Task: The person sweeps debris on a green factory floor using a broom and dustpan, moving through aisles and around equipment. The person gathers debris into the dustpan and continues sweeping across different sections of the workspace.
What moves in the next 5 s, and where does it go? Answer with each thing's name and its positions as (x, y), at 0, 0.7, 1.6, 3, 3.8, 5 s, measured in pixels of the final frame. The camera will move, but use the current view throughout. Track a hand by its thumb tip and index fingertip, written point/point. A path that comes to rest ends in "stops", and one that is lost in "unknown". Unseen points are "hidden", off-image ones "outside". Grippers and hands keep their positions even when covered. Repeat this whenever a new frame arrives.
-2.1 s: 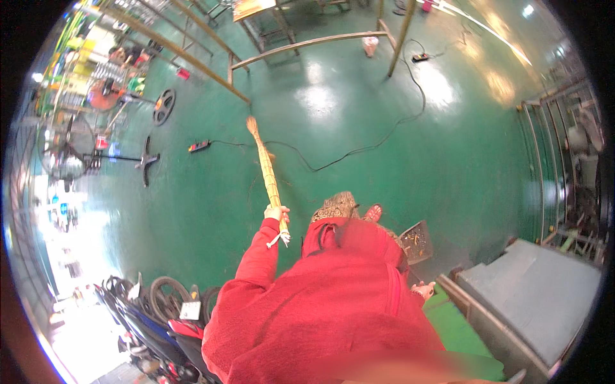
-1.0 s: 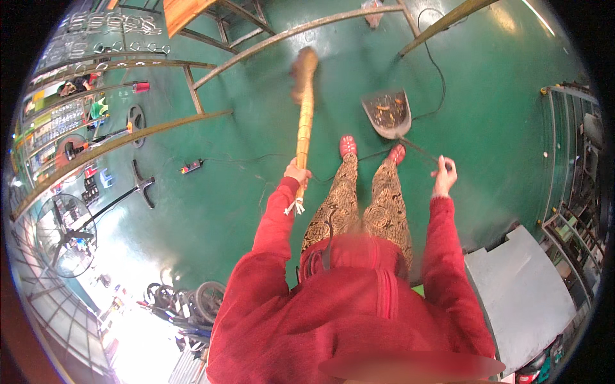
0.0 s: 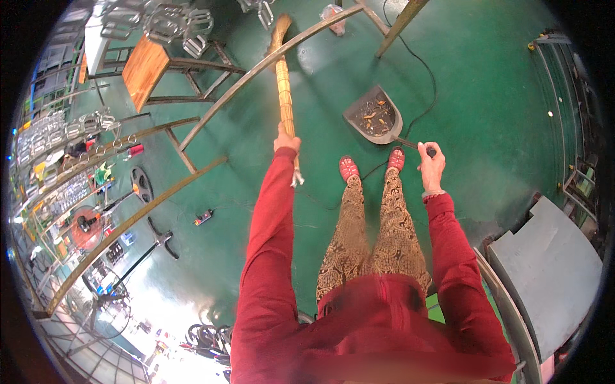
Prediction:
straw broom: (284, 91) (326, 160) (304, 162) (392, 168) (361, 154) (535, 75)
gray long-handled dustpan: (376, 118) (395, 124) (403, 114) (432, 102) (478, 89) (554, 134)
left hand: (293, 138)/(280, 122) (285, 219)/(288, 184) (318, 218)/(301, 197) (382, 233)/(374, 205) (360, 196)/(359, 201) (536, 93)/(534, 93)
right hand: (421, 144)/(423, 149) (412, 134)/(417, 134) (445, 119)/(449, 123) (457, 98)/(460, 99) (554, 144)/(551, 147) (575, 188)/(572, 191)

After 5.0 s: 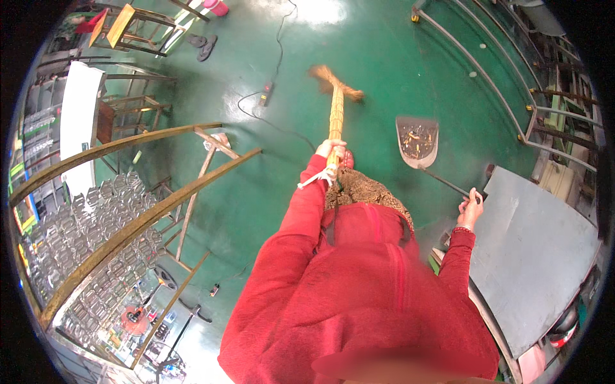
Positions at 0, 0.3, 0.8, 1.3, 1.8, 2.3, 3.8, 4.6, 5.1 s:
straw broom: (336, 120) (293, 105) (307, 59) (216, 85) (241, 57) (209, 52) (156, 69) (170, 87) (149, 72)
gray long-handled dustpan: (418, 144) (402, 135) (367, 89) (346, 39) (322, 1) outside (178, 29) (183, 15) (189, 9)
left hand: (343, 141)/(341, 144) (305, 150)/(299, 145) (308, 88)/(309, 86) (237, 114)/(227, 108) (265, 65)/(260, 68) (236, 49)/(229, 57) (165, 63)/(168, 66) (181, 88)/(179, 95) (157, 71)/(156, 77)
right hand: (474, 188)/(473, 192) (462, 176)/(461, 181) (446, 128)/(445, 135) (422, 44)/(424, 51) outside outside outside outside outside

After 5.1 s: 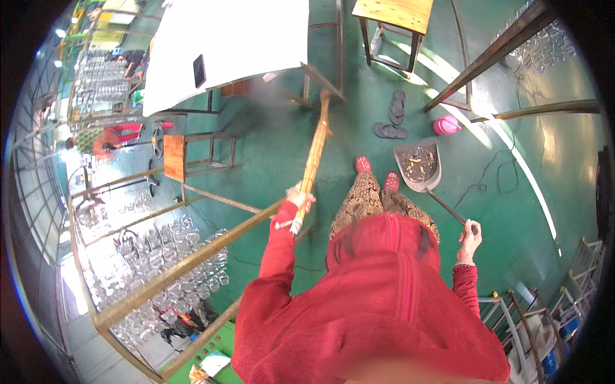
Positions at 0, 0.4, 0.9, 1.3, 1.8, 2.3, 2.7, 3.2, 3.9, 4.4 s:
straw broom: (313, 158) (313, 127) (331, 152) (346, 115) (321, 57) (319, 63) (327, 85) (335, 150) (359, 117) (339, 55)
gray long-handled dustpan: (419, 166) (416, 149) (412, 136) (416, 127) (416, 116) (413, 103) (408, 99) (414, 127) (431, 157) (429, 154)
left hand: (313, 198)/(310, 183) (308, 153)/(306, 151) (330, 186)/(327, 178) (345, 157)/(341, 144) (343, 74)/(334, 70) (337, 83)/(329, 79) (334, 129)/(321, 113) (324, 208)/(317, 183) (341, 151)/(341, 141) (339, 86)/(336, 76)
right hand: (469, 220)/(469, 224) (465, 225)/(463, 229) (459, 209)/(456, 212) (456, 200)/(454, 203) (460, 195)/(459, 199) (457, 169)/(456, 175) (460, 179)/(458, 182) (464, 194)/(463, 197) (462, 224)/(460, 227) (461, 233)/(457, 236)

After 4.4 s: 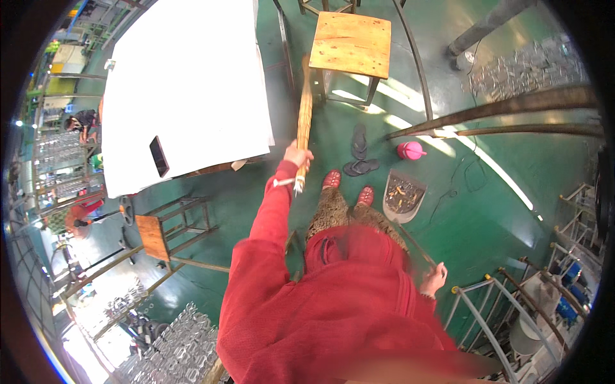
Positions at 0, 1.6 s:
straw broom: (305, 120) (323, 228)
gray long-handled dustpan: (403, 199) (433, 249)
left hand: (311, 156)/(304, 143) (317, 268)/(309, 253)
right hand: (443, 263)/(440, 265) (457, 310)/(454, 309)

